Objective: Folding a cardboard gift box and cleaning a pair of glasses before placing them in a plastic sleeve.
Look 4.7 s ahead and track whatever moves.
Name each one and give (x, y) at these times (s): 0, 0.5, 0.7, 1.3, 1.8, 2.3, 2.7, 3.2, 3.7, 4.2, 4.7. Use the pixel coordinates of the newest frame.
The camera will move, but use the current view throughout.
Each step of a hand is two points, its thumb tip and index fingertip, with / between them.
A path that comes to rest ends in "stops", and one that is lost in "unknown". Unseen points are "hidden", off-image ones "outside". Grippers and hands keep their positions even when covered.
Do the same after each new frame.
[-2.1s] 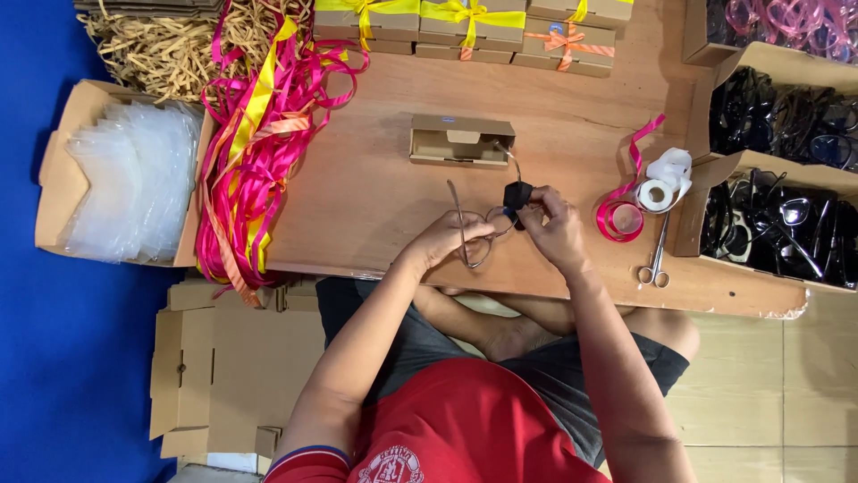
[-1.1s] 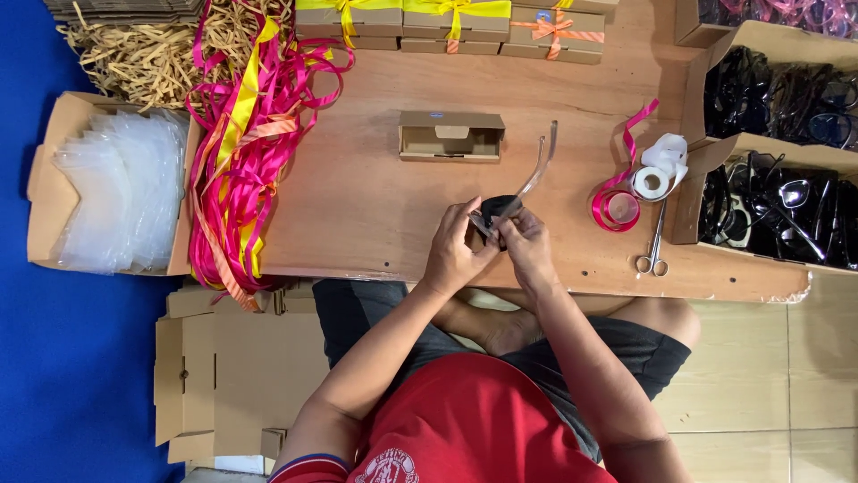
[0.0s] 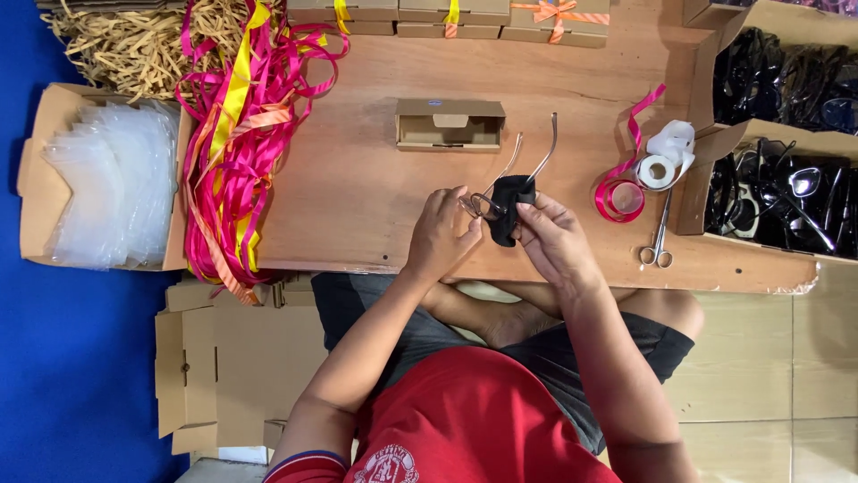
thin-framed eyeglasses: (487, 208) (494, 206) (490, 209) (481, 206) (481, 205) (482, 204) (474, 208) (475, 208) (477, 210) (472, 204) (466, 206)
black cleaning cloth: (509, 207) (514, 206) (506, 210) (540, 184) (554, 176) (577, 164) (479, 202) (470, 197) (474, 198) (493, 204) (474, 220)
left hand: (474, 224)/(465, 186) (495, 227)/(469, 174) (489, 222)/(483, 184) (477, 221)/(477, 191) (478, 223)/(479, 191) (474, 223)/(466, 182) (466, 223)/(452, 179) (466, 221)/(457, 190) (464, 218)/(461, 192) (463, 210)/(449, 179) (457, 207)/(441, 178)
right hand: (519, 199)/(513, 200) (513, 204)/(513, 205) (495, 215)/(500, 211) (549, 178)/(551, 186) (565, 166)/(567, 176) (581, 165)/(581, 165) (483, 223)/(475, 206) (471, 218)/(476, 193) (469, 226)/(471, 196) (514, 205)/(506, 205) (468, 229)/(476, 206)

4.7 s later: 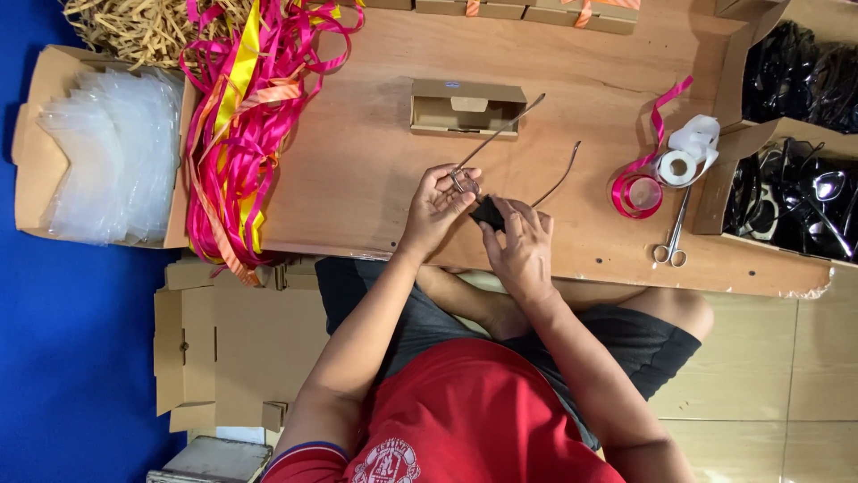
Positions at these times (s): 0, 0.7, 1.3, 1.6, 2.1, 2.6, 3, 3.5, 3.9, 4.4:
black cleaning cloth: (489, 212) (487, 206) (485, 206) (488, 206) (509, 212) (504, 215) (517, 197) (509, 192) stops
left hand: (472, 197)/(457, 167) (482, 200)/(479, 187) (476, 197)/(474, 190) (476, 198)/(475, 193) (476, 205)/(479, 194) (489, 210)/(496, 198) (489, 199)/(496, 188) (491, 189)/(491, 182) (493, 180)/(488, 179) (494, 181)/(494, 178)
right hand: (482, 221)/(493, 198) (481, 213)/(484, 203) (484, 216)/(492, 201) (490, 215)/(492, 206) (504, 211)/(501, 206) (513, 211)/(507, 218) (522, 203)/(525, 182) (500, 227)/(516, 195) (496, 230)/(519, 197) (516, 215)/(527, 182)

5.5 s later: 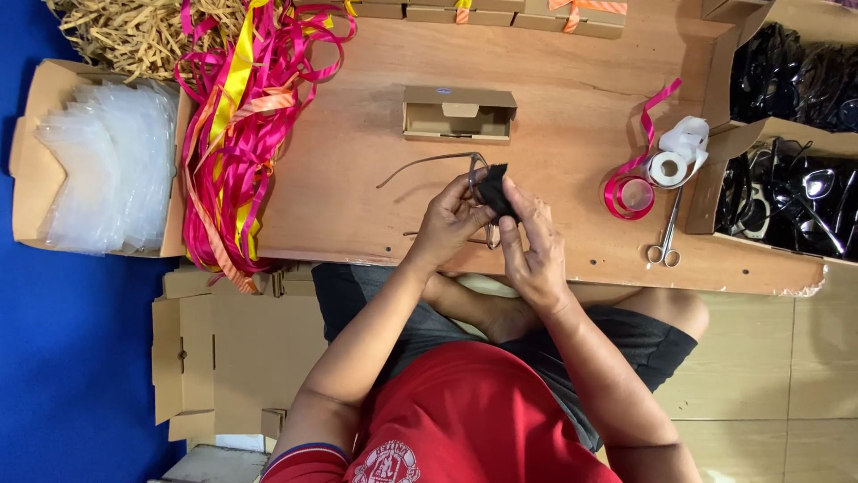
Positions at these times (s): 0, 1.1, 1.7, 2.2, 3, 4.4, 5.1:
thin-framed eyeglasses: (483, 201) (498, 202) (493, 201) (493, 205) (512, 206) (484, 196) (483, 197)
black cleaning cloth: (495, 192) (506, 185) (505, 190) (516, 186) (528, 197) (489, 182) (499, 189)
left hand: (498, 214)/(487, 170) (504, 217)/(502, 177) (497, 208)/(496, 171) (506, 209)/(497, 170) (474, 206)/(475, 199) (480, 201)/(481, 197) (478, 199)/(479, 194)
right hand: (503, 217)/(503, 184) (507, 207)/(515, 171) (501, 202)/(524, 167) (521, 178)/(532, 157) (542, 163)/(559, 152) (498, 202)/(492, 170) (504, 205)/(506, 165)

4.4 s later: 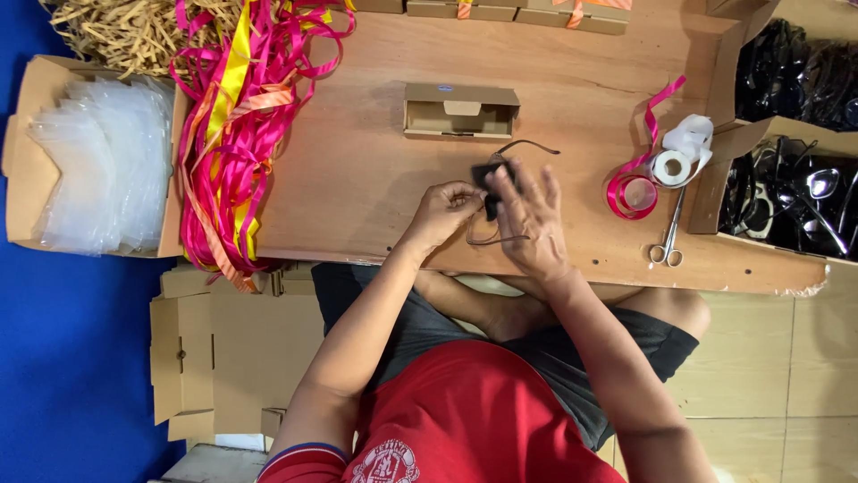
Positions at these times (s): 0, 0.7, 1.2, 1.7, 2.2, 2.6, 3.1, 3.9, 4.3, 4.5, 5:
thin-framed eyeglasses: (485, 196) (485, 197) (483, 202) (481, 206) stops
black cleaning cloth: (491, 182) (501, 189) (497, 186) (497, 188) (495, 192) (493, 197) (498, 190) (541, 191) (506, 188) (495, 189) (489, 174)
right hand: (500, 202)/(494, 170) (506, 205)/(508, 165) (508, 200)/(499, 177) (491, 195)/(511, 164) (506, 174)/(508, 152) (506, 173)/(510, 150) (495, 184)/(513, 152) (560, 183)/(562, 182) (501, 207)/(503, 190) (502, 207)/(498, 188) (494, 210)/(502, 171)

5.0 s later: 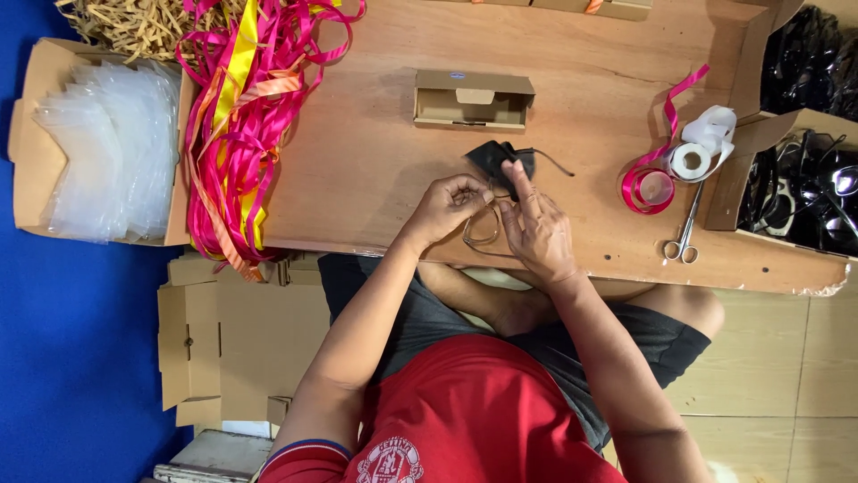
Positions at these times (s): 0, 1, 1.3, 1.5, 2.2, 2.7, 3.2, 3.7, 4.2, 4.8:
thin-framed eyeglasses: (492, 199) (491, 199) (488, 193) (489, 188) (484, 181) (485, 184) (492, 184) (485, 173) (479, 163) (470, 154)
black cleaning cloth: (500, 162) (503, 168) (502, 183) (520, 175) (495, 194) (486, 204) (489, 206) (491, 188) (485, 186) (481, 186)
left hand: (489, 199)/(489, 193) (492, 203)/(491, 195) (487, 196)/(487, 189) (485, 187)/(484, 182) (477, 180)/(476, 179) (477, 181)/(477, 179) (485, 186)/(485, 183) (479, 173)/(479, 174) (473, 163)/(472, 166) (466, 157)/(466, 160)
right hand: (504, 199)/(513, 159) (513, 168)/(524, 149) (514, 181)/(517, 177) (542, 170)/(537, 170) (506, 210)/(505, 204) (489, 201)/(501, 173) (491, 202)/(500, 168) (493, 188)/(503, 162) (490, 179)/(492, 163) (491, 174)/(494, 155)

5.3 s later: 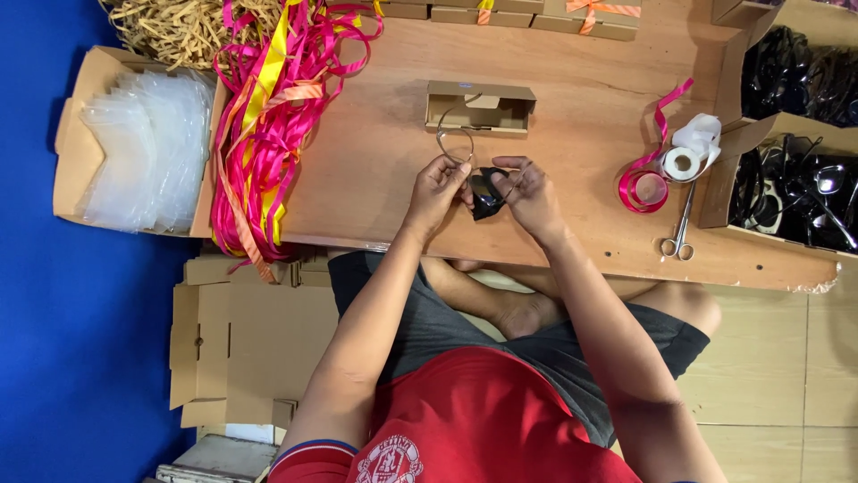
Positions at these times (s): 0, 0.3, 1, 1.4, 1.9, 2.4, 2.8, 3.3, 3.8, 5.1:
thin-framed eyeglasses: (471, 164) (475, 168) (465, 161) (469, 170) (469, 169) (476, 174) (475, 178) (478, 186) (481, 186) (475, 180)
black cleaning cloth: (487, 193) (484, 196) (495, 188) (513, 192) (530, 177) (480, 208) (484, 213) (474, 164) (507, 159) (589, 171)
left hand: (467, 164)/(465, 174) (470, 170)/(470, 173) (461, 163)/(459, 167) (469, 169)/(462, 174) (470, 169)/(468, 173) (470, 176)/(468, 178) (471, 179)/(468, 183) (471, 191)/(471, 189) (476, 191)/(472, 189) (472, 183)/(470, 186)
right hand: (496, 180)/(497, 163) (476, 196)/(487, 162) (497, 217)/(515, 170) (513, 206)/(528, 162) (545, 182)/(543, 180) (502, 191)/(488, 178) (503, 197)/(492, 179) (482, 189)/(473, 176) (517, 170)/(509, 157) (498, 217)/(503, 210)

